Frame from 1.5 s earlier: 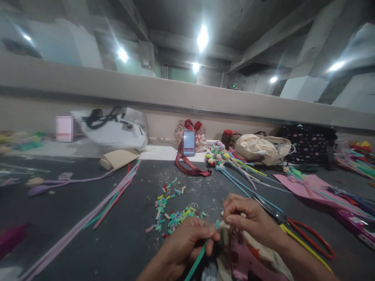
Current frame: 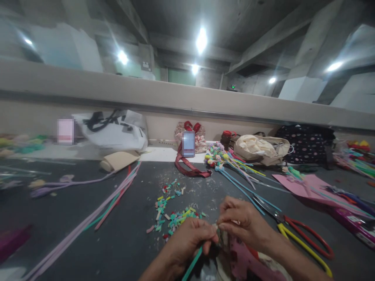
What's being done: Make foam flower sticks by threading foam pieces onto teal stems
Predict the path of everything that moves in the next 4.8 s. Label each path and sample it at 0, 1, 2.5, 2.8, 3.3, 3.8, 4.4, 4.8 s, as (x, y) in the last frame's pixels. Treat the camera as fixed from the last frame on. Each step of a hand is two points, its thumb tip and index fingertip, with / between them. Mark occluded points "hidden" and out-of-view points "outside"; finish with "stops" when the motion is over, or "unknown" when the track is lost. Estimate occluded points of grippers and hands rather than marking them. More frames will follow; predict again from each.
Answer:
teal stem with rolled foam tip: (196, 259) (194, 252) (203, 246) (202, 246) (200, 250) (195, 234) (195, 233) (192, 240)
left hand: (216, 230)/(217, 244) (208, 226)/(210, 235) (217, 225)/(212, 224) (216, 223)/(210, 223) (211, 225)/(208, 226) (202, 208)/(202, 219) (195, 203)/(201, 210) (196, 211)/(194, 218)
right hand: (220, 226)/(221, 232) (218, 227)/(210, 226) (217, 227)/(210, 220) (220, 221)/(213, 208) (223, 207)/(234, 225) (215, 215)/(221, 235) (194, 218)/(198, 230) (190, 219)/(193, 234)

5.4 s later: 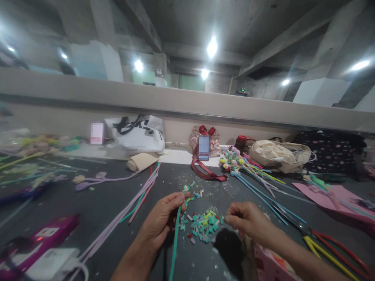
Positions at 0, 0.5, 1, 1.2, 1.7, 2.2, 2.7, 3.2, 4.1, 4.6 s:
teal stem with rolled foam tip: (176, 234) (170, 233) (167, 234) (167, 234) (166, 234) (165, 235) (172, 234) (173, 234) (174, 233) (176, 236)
small pale foam piece: hidden hidden hidden hidden (196, 206) (193, 206) (190, 206) (188, 202) (190, 202) hidden
left hand: (188, 196)/(189, 197) (183, 196)/(183, 199) (178, 193)/(181, 196) (178, 193)/(181, 196) (177, 193)/(180, 195) (177, 192)/(180, 196) (186, 198)/(185, 202) (187, 199)/(185, 206) (192, 203)/(189, 210) (192, 203)/(188, 212)
right hand: (227, 220)/(232, 227) (212, 197)/(208, 200) (194, 217)/(193, 220) (192, 216)/(192, 217) (197, 208)/(195, 210) (187, 212)/(183, 213) (193, 210)/(195, 215) (191, 205)/(190, 209) (192, 202)/(196, 207) (207, 201)/(205, 205)

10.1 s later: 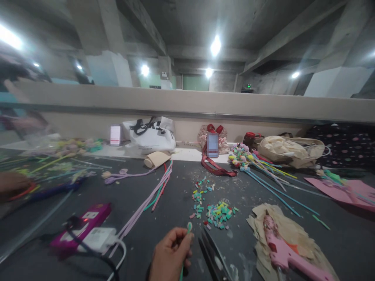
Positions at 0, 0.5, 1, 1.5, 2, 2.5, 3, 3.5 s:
teal stem with rolled foam tip: (186, 244) (197, 229) (210, 224) (209, 227) (208, 225) (208, 225) (208, 226) (206, 231)
left hand: (193, 235)/(192, 240) (209, 207)/(204, 210) (221, 197)/(217, 202) (220, 202)/(219, 208) (218, 199)/(217, 207) (219, 201)/(216, 210) (217, 200)/(215, 210) (216, 198)/(213, 208)

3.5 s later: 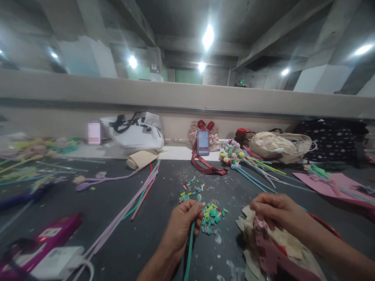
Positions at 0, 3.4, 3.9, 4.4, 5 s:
teal stem with rolled foam tip: (191, 242) (246, 215) (244, 211) (218, 236) (212, 244)
pink hot glue gun: (272, 254) hidden hidden (272, 243) hidden
left hand: (204, 203)/(200, 214) (245, 220)/(247, 228) (246, 217)/(247, 224) (232, 206)/(228, 220) (228, 213)/(223, 223)

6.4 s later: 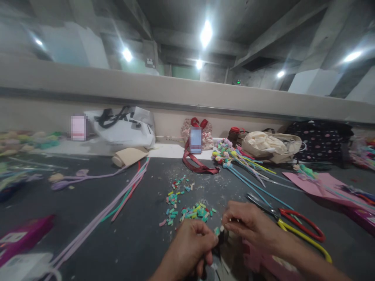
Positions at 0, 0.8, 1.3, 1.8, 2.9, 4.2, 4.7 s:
teal stem with rolled foam tip: (216, 233) (218, 236) (216, 237) (216, 232) (194, 254) (185, 243) (177, 259)
left hand: (217, 238)/(215, 248) (215, 243)/(216, 251) (215, 242)/(215, 249) (214, 239)/(213, 244) (217, 232)/(213, 243) (183, 247)/(181, 267) unknown
right hand: (227, 224)/(228, 233) (223, 230)/(229, 241) (224, 231)/(228, 239) (232, 229)/(224, 233) (224, 241)/(212, 212) (192, 264)/(179, 236) (177, 275)/(169, 267)

